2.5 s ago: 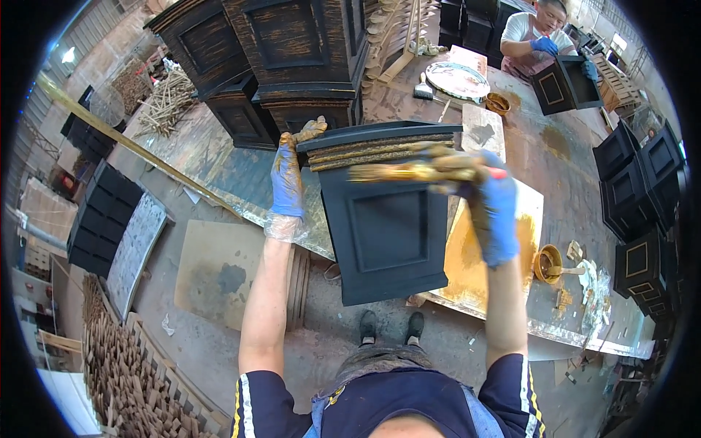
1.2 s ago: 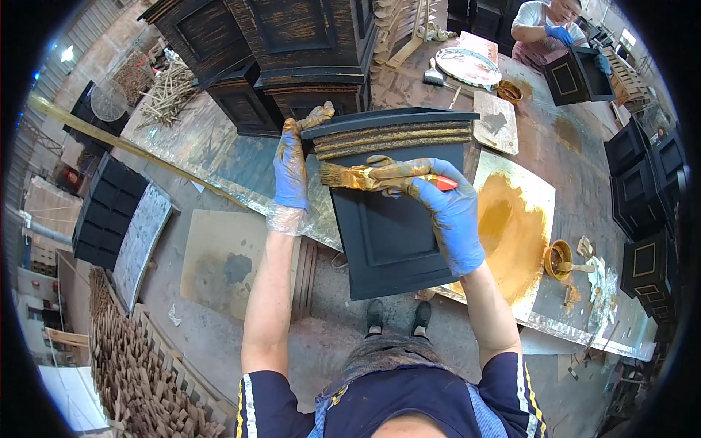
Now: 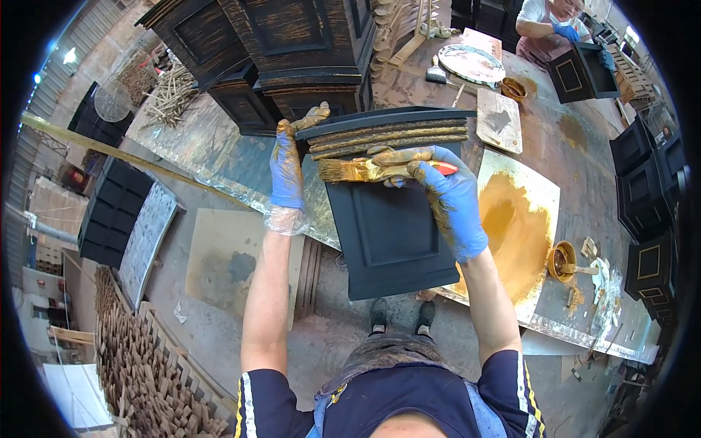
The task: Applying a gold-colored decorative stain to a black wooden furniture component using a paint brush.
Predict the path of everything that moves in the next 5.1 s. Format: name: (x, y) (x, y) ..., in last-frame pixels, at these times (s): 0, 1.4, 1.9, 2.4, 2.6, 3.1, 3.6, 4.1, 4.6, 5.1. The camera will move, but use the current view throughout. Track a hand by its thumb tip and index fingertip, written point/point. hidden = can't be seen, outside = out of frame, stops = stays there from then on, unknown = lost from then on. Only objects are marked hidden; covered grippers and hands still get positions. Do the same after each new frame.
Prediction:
black wooden paneled box: (392, 208) hidden (381, 201) (380, 201) (382, 197) (379, 198) (379, 192) (377, 197) stops
paint brush with red-tipped handle: (383, 170) (414, 161) (486, 161) (432, 152) (527, 163) (509, 167) (394, 274) (467, 263) (392, 289) (466, 290)
right hand: (414, 166)/(411, 153) (445, 151)/(440, 145) (524, 162)/(516, 152) (465, 147)/(460, 138) (550, 164)/(538, 157) (541, 172)/(532, 166) (423, 271)/(420, 263) (495, 267)/(491, 261) (412, 293)/(416, 282) (490, 295)/(488, 289)

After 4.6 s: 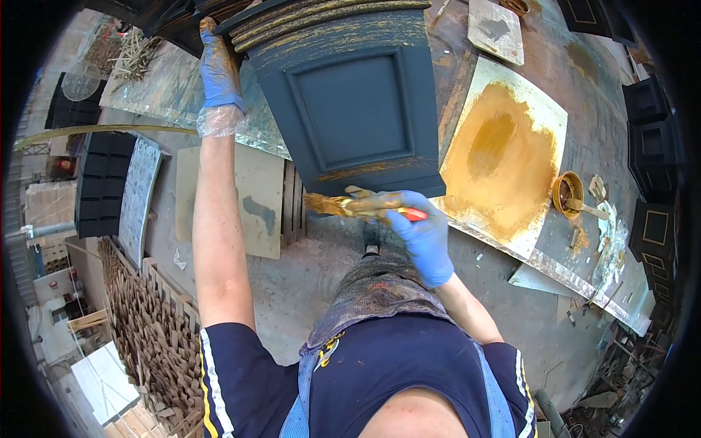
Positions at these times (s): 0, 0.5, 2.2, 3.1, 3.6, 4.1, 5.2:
black wooden paneled box: (348, 103) (347, 104) (328, 104) (326, 103) (327, 101) (329, 102) (336, 102)
paint brush with red-tipped handle: (364, 208) (454, 213) (509, 189) (490, 172) (506, 162) (517, 153) (479, 115)
left hand: (205, 41)/(217, 16) (207, 49)/(208, 24) (189, 36)/(211, 25) (187, 41)/(208, 34) (188, 41)/(212, 32) (188, 42)/(215, 29) (192, 42)/(232, 24)
right hand: (388, 213)/(392, 200) (483, 222)/(482, 214) (528, 199)/(529, 191) (514, 183)/(516, 174) (524, 173)/(525, 165) (535, 166)/(538, 156) (512, 127)/(515, 118)

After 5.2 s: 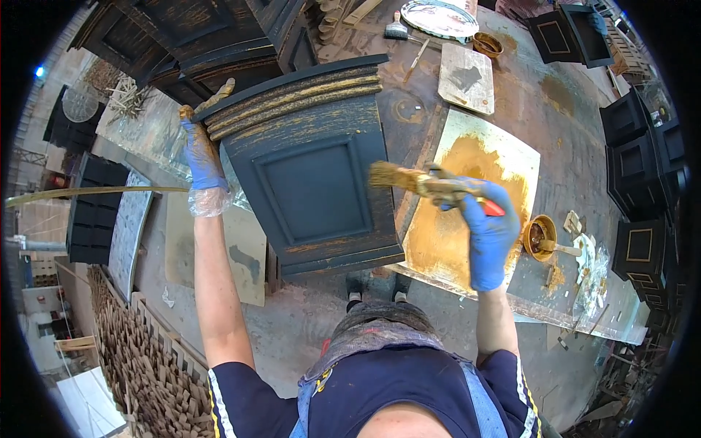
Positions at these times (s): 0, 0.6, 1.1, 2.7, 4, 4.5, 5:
black wooden paneled box: (308, 173) (304, 178) (306, 177) (284, 202) (308, 230) stops
paint brush with red-tipped handle: (434, 188) (471, 171) (451, 156) (497, 223) (423, 192) (415, 206) (414, 220)
left hand: (178, 113)/(215, 93) (180, 113)/(220, 95) (183, 116)/(212, 99) (189, 228)/(211, 215) (280, 317)/(301, 309) stops
right hand: (466, 197)/(470, 187) (499, 176)/(497, 167) (489, 154)/(485, 144) (528, 230)/(521, 221) (458, 186)/(451, 184) (454, 197)/(443, 196) (452, 211)/(446, 212)

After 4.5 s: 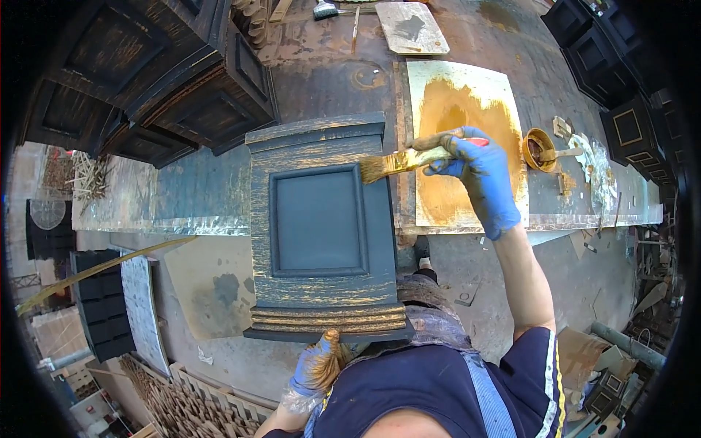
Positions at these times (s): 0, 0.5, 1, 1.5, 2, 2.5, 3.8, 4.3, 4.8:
black wooden paneled box: (321, 227) (323, 228) (323, 230) (323, 231) (321, 234) (324, 232) (294, 195) (318, 192) (345, 176)
paint brush with red-tipped handle: (423, 157) (428, 171) (439, 194) (476, 211) (465, 238) (449, 261) (517, 172) (514, 170) (519, 141)
left hand: (329, 331)/(344, 311) (333, 331)/(350, 310) (334, 333)/(350, 308) (335, 335)/(351, 308) (330, 335)/(354, 309) (332, 335)/(353, 305) (185, 177)/(187, 187) (236, 158)/(234, 137) (282, 115)/(263, 89)
right hand: (458, 134)/(446, 137) (463, 147)/(457, 151) (474, 171)/(469, 171) (500, 193)/(498, 184) (500, 218)/(497, 213) (485, 249)/(487, 242) (537, 164)/(529, 159) (537, 163)/(526, 156) (558, 148)/(536, 130)

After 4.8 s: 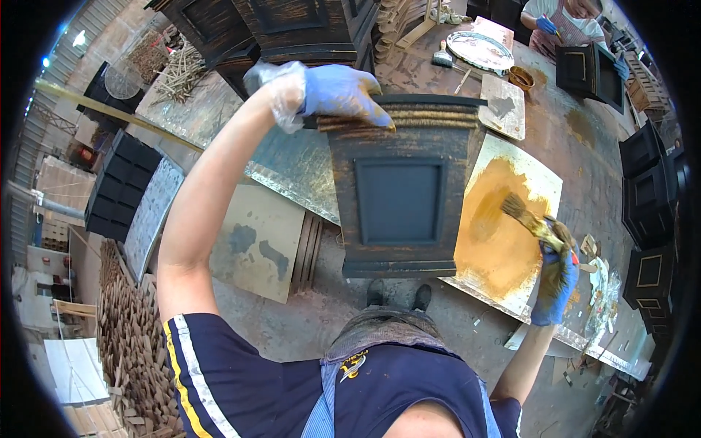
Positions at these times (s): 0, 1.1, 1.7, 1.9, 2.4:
black wooden paneled box: (401, 188) (399, 169) (399, 170) (399, 170) (391, 172)
paint brush with red-tipped handle: (540, 229) (481, 157) (483, 186) (423, 204) (486, 228)
left hand: (382, 124)/(376, 100) (372, 78)/(366, 76) (373, 74)/(363, 70) (375, 75)/(365, 70) (347, 103)/(345, 84)
right hand: (568, 246)/(558, 226) (499, 154)/(501, 145) (496, 182)/(501, 174) (449, 196)/(455, 187) (507, 233)/(514, 222)

